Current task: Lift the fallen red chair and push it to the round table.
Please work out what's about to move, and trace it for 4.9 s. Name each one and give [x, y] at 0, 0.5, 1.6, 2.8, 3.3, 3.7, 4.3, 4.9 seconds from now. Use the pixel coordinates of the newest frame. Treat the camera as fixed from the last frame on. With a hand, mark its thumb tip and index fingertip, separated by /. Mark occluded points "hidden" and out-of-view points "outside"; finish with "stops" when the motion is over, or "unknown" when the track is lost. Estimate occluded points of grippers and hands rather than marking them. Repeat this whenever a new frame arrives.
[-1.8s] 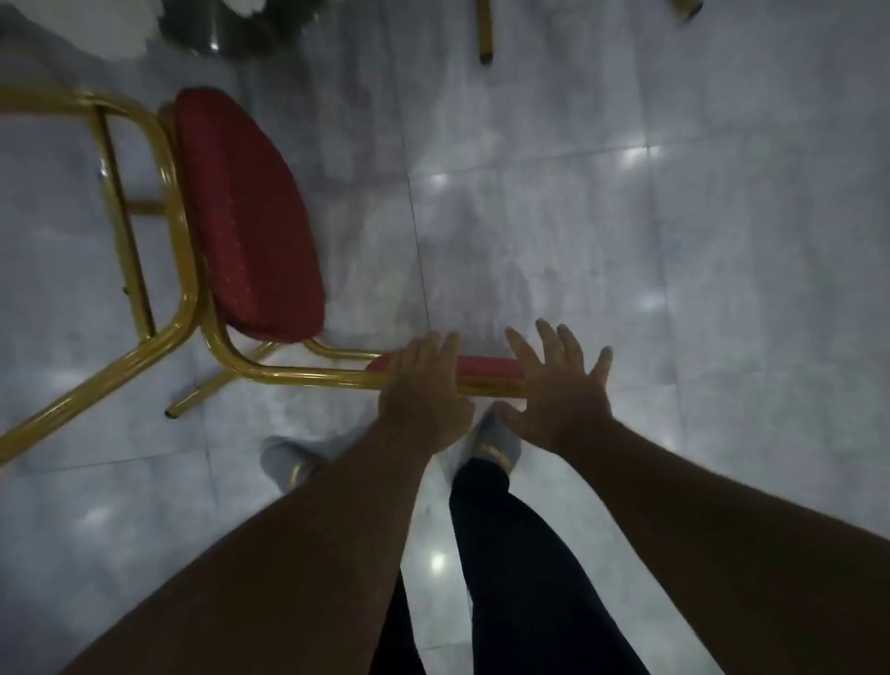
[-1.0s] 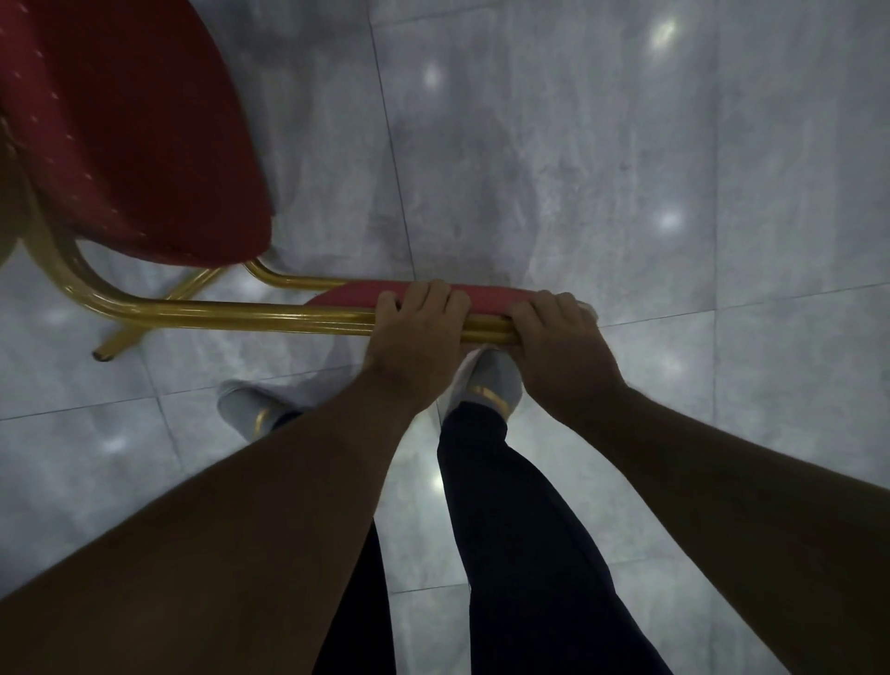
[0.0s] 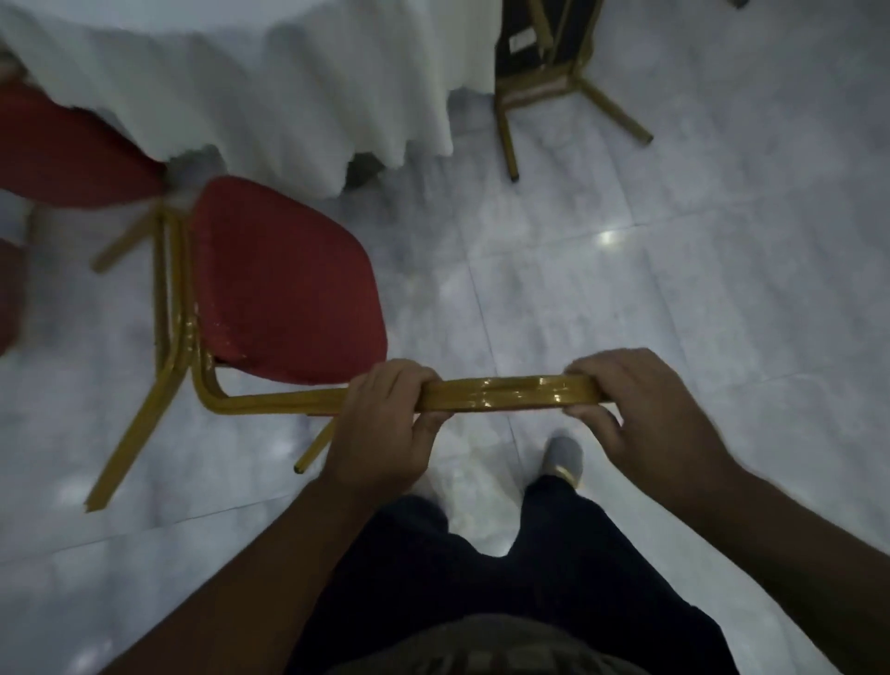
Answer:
red padded chair with gold frame: [292, 313] [161, 412] outside [191, 122] [186, 96] [192, 93] [186, 87] [310, 199]
left hand: [445, 403]/[438, 390] [273, 551]/[264, 513] outside [163, 188]/[136, 208] [156, 131]/[146, 166] [144, 105]/[132, 139] [138, 98]/[129, 132] [312, 63]/[303, 84]
right hand: [561, 401]/[562, 375] [295, 553]/[315, 496] outside/[65, 555] [213, 191]/[263, 191] [218, 131]/[273, 134] [204, 94]/[266, 111] [203, 90]/[261, 106] [375, 89]/[423, 81]

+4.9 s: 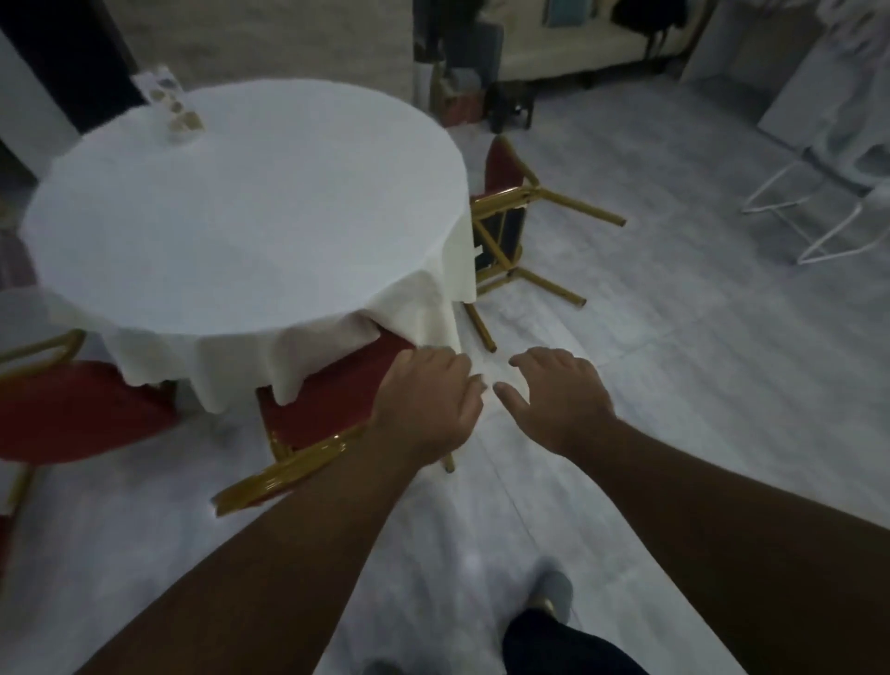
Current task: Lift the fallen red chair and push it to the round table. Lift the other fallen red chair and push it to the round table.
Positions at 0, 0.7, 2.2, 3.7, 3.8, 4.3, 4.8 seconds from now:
left hand: [470, 381]/[454, 388] [737, 270]/[711, 248] [714, 93]/[696, 92] [550, 79]/[535, 89] [545, 89]/[531, 98] [521, 137]/[504, 143] [514, 144]/[509, 153]
right hand: [498, 381]/[513, 361] [770, 286]/[775, 274] [739, 89]/[735, 88] [552, 66]/[536, 70] [547, 78]/[531, 83] [520, 139]/[503, 141] [512, 148]/[507, 147]

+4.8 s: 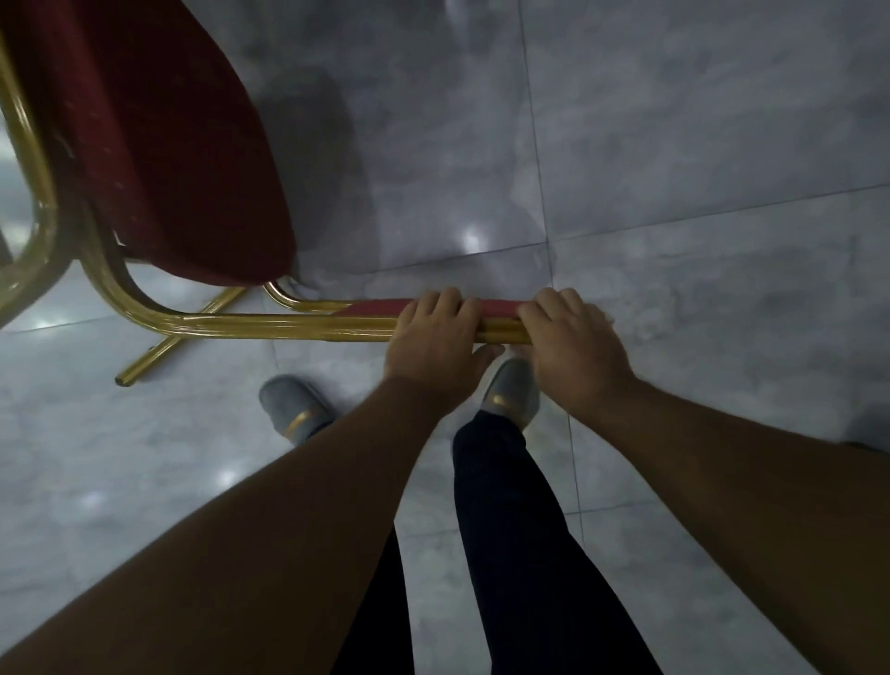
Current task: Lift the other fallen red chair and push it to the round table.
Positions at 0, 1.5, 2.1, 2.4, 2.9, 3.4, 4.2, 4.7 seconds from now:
red padded chair with gold frame: [181, 188] outside hidden hidden hidden hidden hidden hidden

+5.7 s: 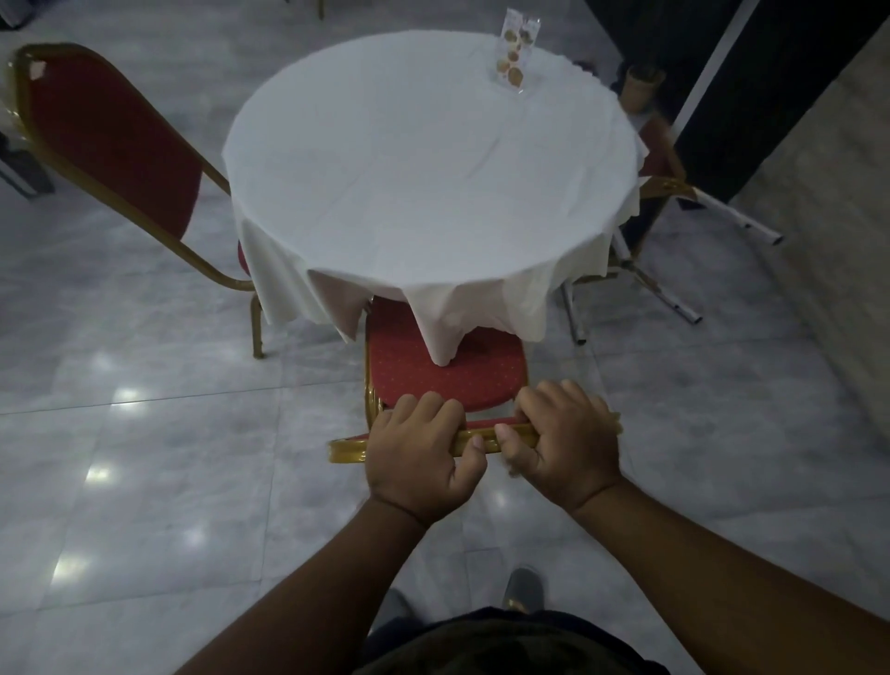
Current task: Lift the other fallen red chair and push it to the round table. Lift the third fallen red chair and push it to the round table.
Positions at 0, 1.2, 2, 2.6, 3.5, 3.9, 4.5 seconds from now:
left hand: [474, 432]/[452, 436] outside outside outside [845, 37]/[811, 42] [767, 47]/[739, 56] [686, 111]/[665, 119]
right hand: [500, 417]/[529, 425] outside outside outside [844, 38]/[824, 36] [762, 49]/[742, 49] [682, 110]/[660, 107]

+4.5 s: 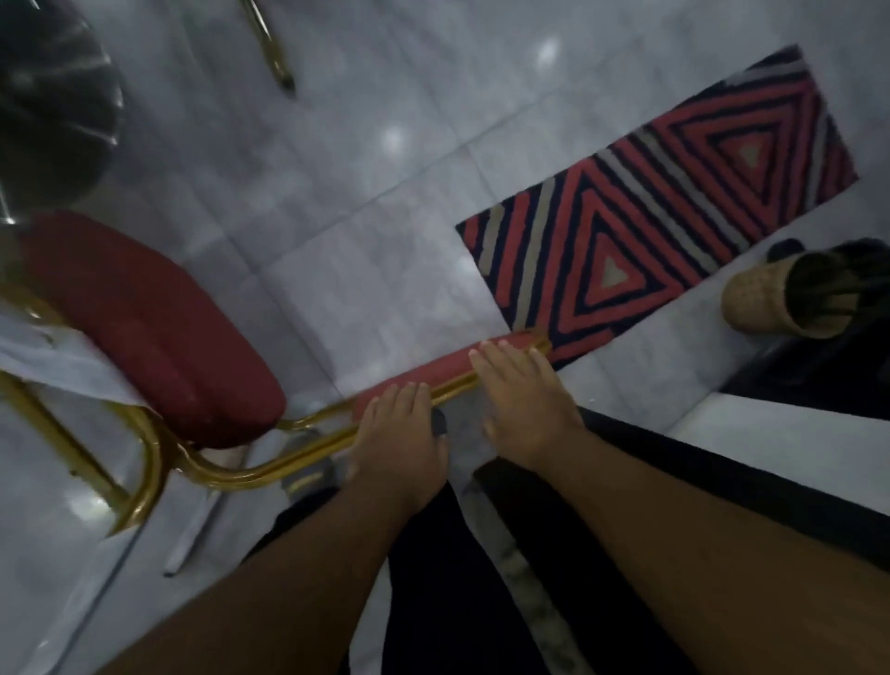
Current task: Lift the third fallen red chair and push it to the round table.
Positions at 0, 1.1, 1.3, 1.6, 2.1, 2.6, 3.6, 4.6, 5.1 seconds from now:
red padded chair with white-wrapped legs: [174, 355] [133, 377] [58, 377] outside outside outside outside outside outside
left hand: [446, 426]/[423, 374] [434, 411]/[427, 389] [372, 468]/[370, 430] [250, 647]/[232, 572] unknown
right hand: [476, 411]/[474, 345] [469, 385]/[454, 368] [464, 421]/[449, 383] [348, 604]/[329, 552] unknown

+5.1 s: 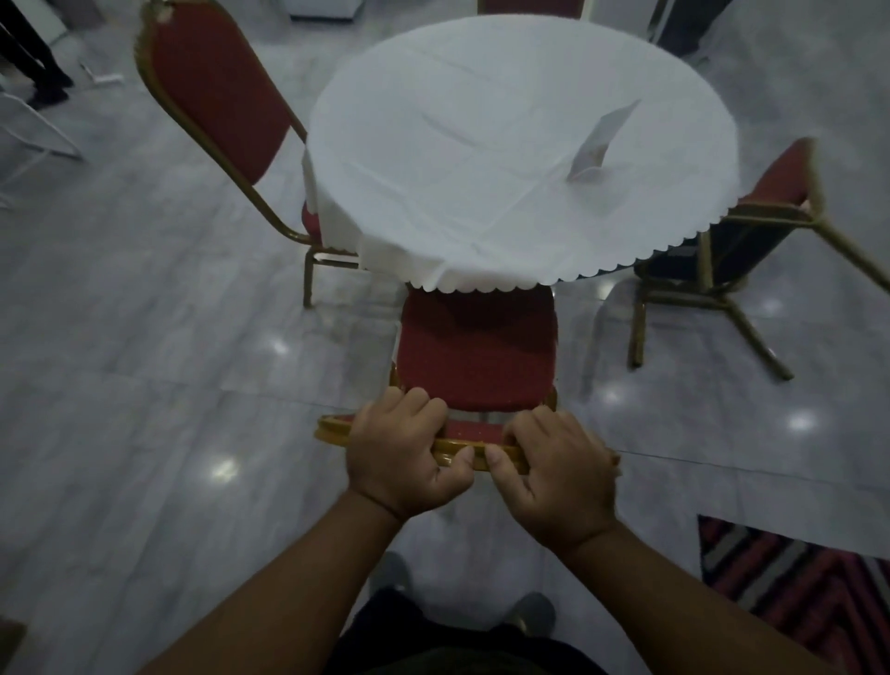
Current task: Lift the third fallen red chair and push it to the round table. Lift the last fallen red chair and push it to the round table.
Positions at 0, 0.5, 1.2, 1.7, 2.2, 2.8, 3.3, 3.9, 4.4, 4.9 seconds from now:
red padded chair with white-wrapped legs: [477, 362] [454, 343] [440, 349] [464, 333] [464, 333] [464, 333] hidden hidden hidden hidden
left hand: [467, 442]/[429, 436] [454, 418]/[419, 414] [449, 420]/[421, 419] [529, 398]/[524, 383] [868, 437]/[847, 399] outside outside outside outside outside
right hand: [492, 442]/[516, 451] [482, 423]/[503, 429] [479, 421]/[492, 434] [537, 411]/[554, 397] outside outside outside outside outside outside

